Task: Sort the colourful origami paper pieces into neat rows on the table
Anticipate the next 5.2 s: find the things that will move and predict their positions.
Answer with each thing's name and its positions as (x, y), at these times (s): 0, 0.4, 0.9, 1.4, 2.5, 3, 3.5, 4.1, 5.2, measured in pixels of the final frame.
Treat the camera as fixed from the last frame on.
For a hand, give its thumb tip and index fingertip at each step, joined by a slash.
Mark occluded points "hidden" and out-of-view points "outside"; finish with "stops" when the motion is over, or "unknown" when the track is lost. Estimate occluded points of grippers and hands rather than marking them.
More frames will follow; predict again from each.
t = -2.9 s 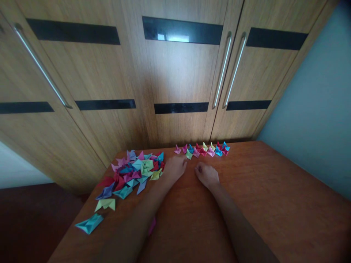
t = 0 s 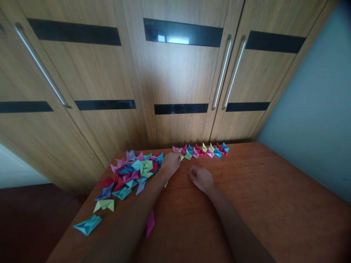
left hand: (179, 158)/(180, 160) (180, 160)/(180, 162) (181, 159)/(181, 161) (175, 145)/(175, 145) (177, 146)/(176, 143) unknown

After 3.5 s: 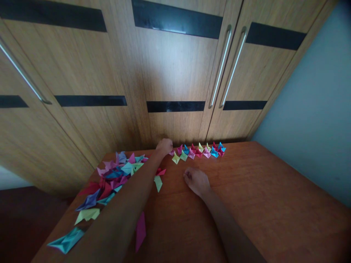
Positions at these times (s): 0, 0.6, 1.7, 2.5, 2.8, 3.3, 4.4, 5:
red origami boat: (161, 172) (161, 172) (161, 172) (161, 172) hidden hidden (177, 169) (176, 175)
right hand: (186, 175)/(186, 176) (186, 175)/(186, 176) (186, 175)/(186, 177) (186, 177)/(186, 178) (187, 177)/(186, 178) (187, 176)/(186, 178) (180, 172)/(177, 167) (182, 170)/(180, 171)

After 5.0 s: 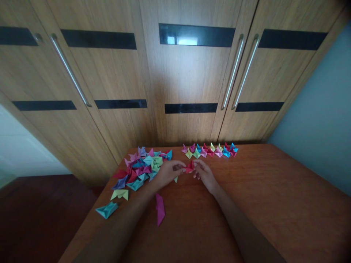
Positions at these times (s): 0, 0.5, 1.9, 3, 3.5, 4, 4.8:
red origami boat: (190, 169) (185, 158) stops
light green origami boat: (157, 161) (157, 161) hidden (159, 167) (159, 164) (167, 173) (189, 163)
left hand: (185, 170)/(186, 168) (186, 158)/(185, 158) (165, 164)/(168, 164) (162, 171)/(162, 163) (159, 164)/(160, 159) (163, 169)/(168, 173) (166, 172)/(169, 175)
right hand: (195, 164)/(193, 165) (195, 169)/(192, 165) (195, 170)/(192, 166) (195, 170)/(191, 170) (194, 170)/(191, 169) (176, 187)/(173, 174) (193, 166)/(194, 167)

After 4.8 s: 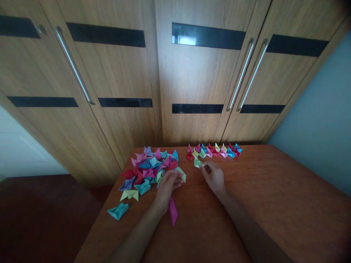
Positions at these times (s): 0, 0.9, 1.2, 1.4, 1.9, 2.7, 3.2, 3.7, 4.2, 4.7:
magenta origami boat: (150, 173) (150, 173) (150, 173) (150, 173) (153, 173) (185, 180) (202, 163) (203, 163) (201, 160) (201, 160)
left hand: (178, 172)/(179, 174) (180, 175)/(182, 177) (179, 173)/(180, 176) (178, 171)/(179, 175) (154, 174)/(154, 171) (181, 181)/(185, 179) (179, 181)/(184, 175) (181, 184)/(188, 180) stops
right hand: (202, 166)/(202, 167) (195, 163)/(198, 165) (195, 163)/(198, 165) (196, 168)/(200, 171) (199, 175)/(201, 180) (191, 181)/(190, 177) (207, 166)/(206, 167) (207, 166)/(207, 167) (203, 163)/(204, 162) (202, 163)/(205, 164)

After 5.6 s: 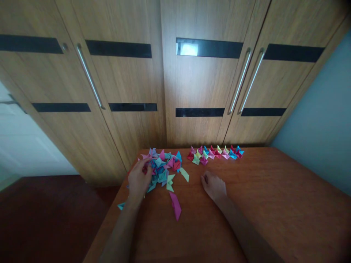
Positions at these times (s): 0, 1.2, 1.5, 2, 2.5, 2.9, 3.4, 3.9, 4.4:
magenta origami boat: (146, 169) (187, 181) (222, 162) (212, 161) stops
red origami boat: (145, 176) (145, 176) (145, 176) (145, 176) (145, 176) (145, 176) (145, 174) (147, 175) (153, 172)
left hand: (150, 165)/(152, 159) (181, 181)/(182, 178) (179, 181)/(182, 178) (179, 181)/(183, 179) (178, 182)/(183, 179) (176, 180)/(181, 177) (149, 169)/(150, 164) (146, 173)/(149, 169) (152, 167)/(152, 165)
right hand: (204, 177)/(205, 179) (193, 183)/(191, 182) (220, 162)/(219, 162) (214, 165)/(216, 166) (213, 163)/(216, 165) (214, 166)/(216, 169) (214, 174)/(215, 177) stops

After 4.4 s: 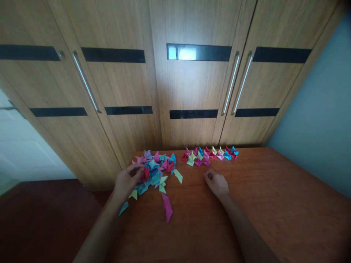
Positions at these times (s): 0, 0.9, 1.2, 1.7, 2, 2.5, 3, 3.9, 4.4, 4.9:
red origami boat: (145, 175) (187, 175) (215, 159) (213, 160) stops
left hand: (144, 169)/(145, 167) (178, 174)/(178, 174) (178, 177)/(179, 180) (178, 180)/(180, 182) (178, 180)/(181, 182) (177, 180)/(180, 182) (177, 179)/(179, 181) (125, 194)/(127, 187) (119, 211)/(123, 202) unknown
right hand: (206, 174)/(206, 178) (195, 176)/(192, 176) (218, 160)/(218, 162) (215, 165)/(218, 167) (214, 164)/(217, 165) (213, 164)/(217, 164) (213, 165)/(219, 163) (201, 178)/(200, 180) stops

